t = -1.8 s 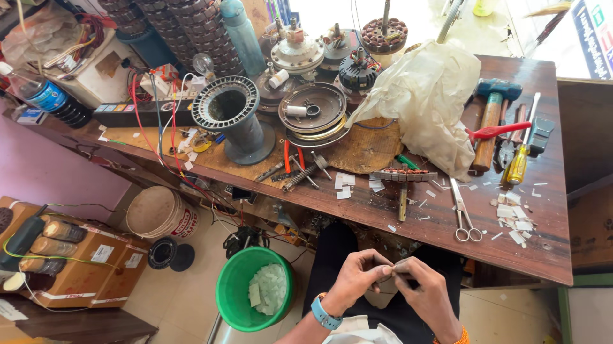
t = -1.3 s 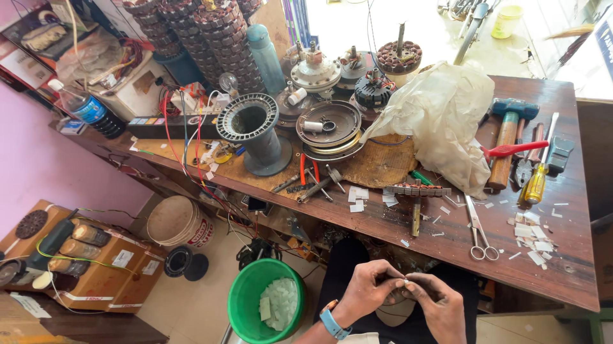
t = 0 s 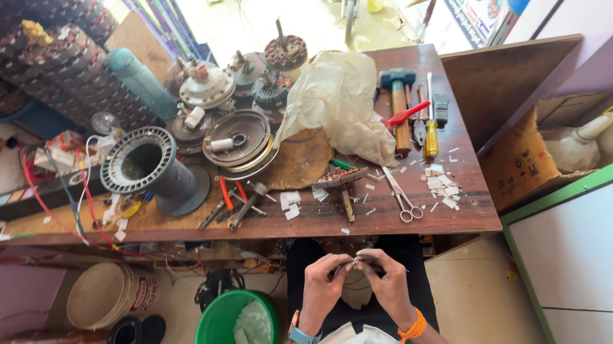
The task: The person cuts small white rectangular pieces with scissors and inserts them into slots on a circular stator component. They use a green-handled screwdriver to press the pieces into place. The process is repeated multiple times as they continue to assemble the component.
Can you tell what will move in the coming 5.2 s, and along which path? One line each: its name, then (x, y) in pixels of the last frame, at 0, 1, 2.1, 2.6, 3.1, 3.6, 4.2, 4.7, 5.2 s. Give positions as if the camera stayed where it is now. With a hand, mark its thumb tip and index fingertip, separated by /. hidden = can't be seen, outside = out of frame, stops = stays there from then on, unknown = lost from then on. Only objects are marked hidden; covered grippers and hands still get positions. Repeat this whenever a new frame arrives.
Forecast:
circular stator with shaft: (340, 179) (340, 179) (340, 179) (340, 179) (340, 179) (340, 179) (349, 183) (355, 197) (355, 190)
small white rectangular piece: (354, 261) (350, 271) (368, 271) (356, 284) (357, 283) (357, 283) (396, 259) (364, 197) (358, 190)
left hand: (349, 265)/(348, 258) (348, 270)/(347, 271) (366, 281)/(363, 267) (358, 289)/(350, 281) (364, 295)/(363, 287) (330, 217)/(322, 185) (346, 190)/(342, 176) (353, 205)/(351, 187) (351, 195)/(349, 174)
right hand: (358, 263)/(360, 257) (354, 275)/(352, 267) (370, 269)/(371, 268) (359, 281)/(362, 281) (362, 291)/(361, 291) (358, 280)/(362, 279) (397, 259)/(400, 259) (366, 195)/(370, 195) (363, 191)/(361, 187)

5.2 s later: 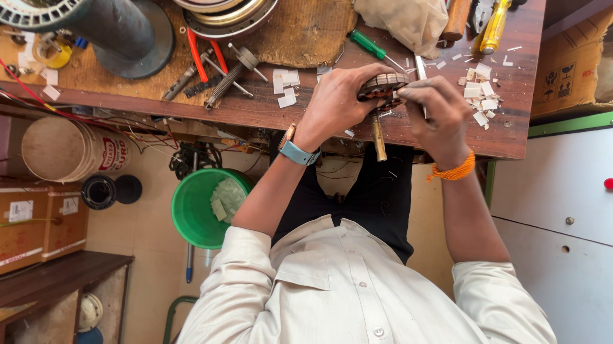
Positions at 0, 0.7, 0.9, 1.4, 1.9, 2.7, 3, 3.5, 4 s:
circular stator with shaft: (382, 88) (392, 89) (392, 90) (393, 92) (388, 91) (395, 102) (397, 102) (397, 99) (392, 91)
small white rectangular piece: (399, 93) hidden hidden hidden hidden (405, 104) (401, 106) hidden hidden
left hand: (387, 98)/(396, 68) (377, 96)/(388, 67) (373, 97)/(386, 69) (365, 96)/(380, 74) (383, 104)/(381, 68) (395, 110)/(399, 85) (393, 116)/(400, 86) (386, 120)/(391, 91) (382, 117)/(373, 97)
right hand: (405, 95)/(405, 90) (402, 91)/(396, 90) (399, 98)/(395, 94) (393, 100)/(384, 100) (394, 95)/(394, 91) (411, 105)/(413, 102) (416, 112)/(408, 108) (399, 118)/(393, 110) (394, 108)/(386, 102)

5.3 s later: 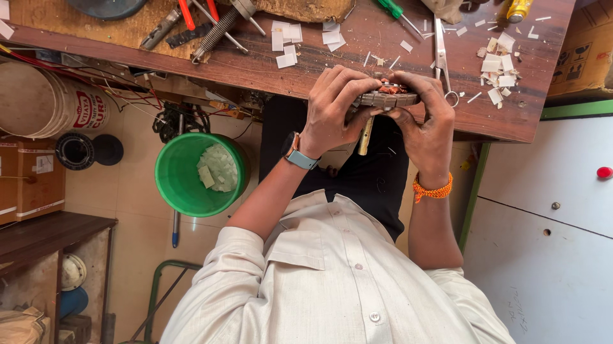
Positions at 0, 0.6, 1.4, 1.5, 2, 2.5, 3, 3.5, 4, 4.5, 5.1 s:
circular stator with shaft: (386, 97) (384, 97) (379, 99) (378, 95) (377, 81) (369, 86) (371, 81) (369, 79) (370, 71) (371, 61) (367, 55)
green-handled screwdriver: (395, 11) (395, 11) (395, 11) (395, 11) (395, 11) (395, 11) (395, 11) (395, 11) (395, 11) (395, 11) outside
left hand: (383, 107)/(376, 80) (386, 117)/(379, 86) (380, 118)/(373, 92) (379, 112)/(372, 86) (381, 96)/(369, 70) (366, 107)/(366, 71) (366, 98)/(364, 69) (350, 108)/(373, 86) (361, 87)/(369, 57) (360, 76)/(366, 41) (366, 71)/(373, 25)
right hand: (381, 112)/(399, 73) (380, 111)/(400, 72) (389, 106)/(408, 74) (384, 103)/(403, 71) (383, 88)/(391, 72) (376, 97)/(386, 79) (376, 85)/(388, 71) (378, 102)/(386, 86) (380, 80)/(389, 66) (450, 43)/(446, 19) outside

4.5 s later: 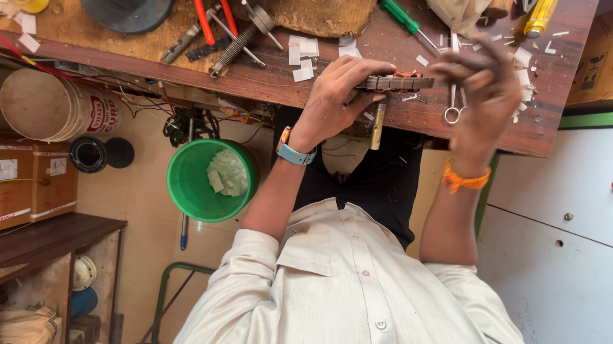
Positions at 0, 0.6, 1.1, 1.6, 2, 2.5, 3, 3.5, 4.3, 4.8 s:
circular stator with shaft: (395, 83) (391, 78) (395, 72) (391, 73) (391, 57) (399, 77) (399, 65) (396, 66) stops
green-handled screwdriver: (406, 22) (501, 3) (460, 58) (463, 49) (456, 70) (479, 22) (498, 68) (423, 137) (514, 188) (494, 80)
left hand: (382, 96)/(391, 65) (389, 92)/(399, 51) (393, 89)/(401, 53) (392, 89)/(401, 53) (391, 73)/(395, 37) (392, 90)/(405, 58) (394, 76)/(403, 37) (394, 76)/(401, 38) (392, 85)/(408, 45) (394, 82)/(406, 51)
right hand: (479, 73)/(473, 47) (480, 9)/outside (443, 72)/(462, 37) (431, 66)/(455, 36) (427, 69)/(450, 54) (456, 23)/outside (456, 69)/(488, 4) (401, 128)/(402, 119) (504, 176)/(503, 176) (468, 89)/(566, 59)

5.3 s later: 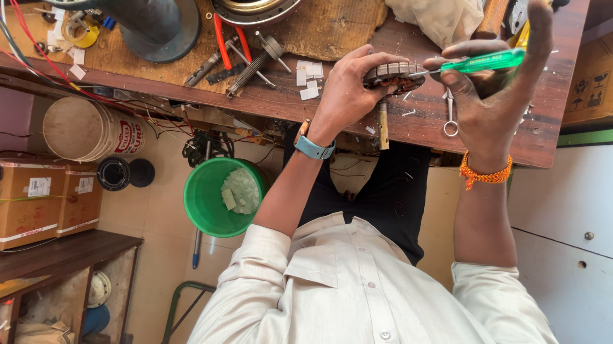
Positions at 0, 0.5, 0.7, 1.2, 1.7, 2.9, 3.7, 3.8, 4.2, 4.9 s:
circular stator with shaft: (394, 77) (390, 73) (389, 69) (387, 94) (391, 90) (397, 74) (400, 61) stops
green-handled screwdriver: (467, 65) (439, 65) (423, 80) (396, 39) stops
steel scissors: (449, 103) (449, 103) (449, 103) (449, 103) (449, 103) (449, 103) (449, 103) (449, 103) (449, 103) (447, 128)
small white rectangular piece: hidden hidden hidden hidden hidden (519, 93) (457, 131) (431, 144) (390, 155) (376, 163)
left hand: (394, 88)/(403, 60) (392, 82)/(398, 55) (389, 76)/(393, 50) (386, 102)/(401, 79) (385, 112)/(382, 52) (387, 83)/(403, 61) (408, 148)/(414, 129) (422, 159)/(428, 135) (392, 155)/(392, 149) (377, 166)/(379, 157)
right hand: (445, 73)/(532, 28) (416, 65)/(449, 44) (397, 72)/(427, 53) (424, 42)/(425, 19) (400, 98)/(401, 69) (510, 89)/(516, 74) (461, 130)/(467, 130) (435, 143)/(442, 144) (455, 108)/(479, 83) (453, 162)/(474, 134)

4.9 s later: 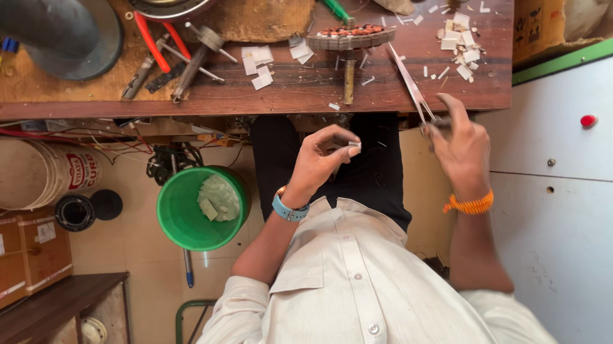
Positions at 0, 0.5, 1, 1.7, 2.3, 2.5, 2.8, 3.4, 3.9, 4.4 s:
steel scissors: (417, 96) (418, 159) (389, 165) (389, 162) (390, 145) (411, 140) (452, 112) (408, 122) (397, 118) (399, 124)
small white rectangular piece: (354, 145) (384, 132) (379, 136) (377, 125) (374, 122) (371, 126) (386, 150) (370, 148) (372, 145) (368, 109)
left hand: (356, 148)/(356, 139) (380, 129)/(383, 122) (379, 129)/(377, 126) (377, 117)/(377, 117) (367, 120)/(370, 111) (368, 119)/(374, 112) (385, 146)/(388, 110) (372, 150)/(370, 128) (365, 151)/(371, 140) (366, 104)/(368, 98)
right hand: (428, 128)/(442, 97) (399, 204)/(390, 171) (386, 214)/(369, 184) (383, 201)/(384, 195) (381, 194)/(362, 163) (389, 186)/(373, 151) (404, 146)/(404, 122) (374, 154)/(373, 139) (361, 145)/(368, 131) (381, 169)/(371, 147)

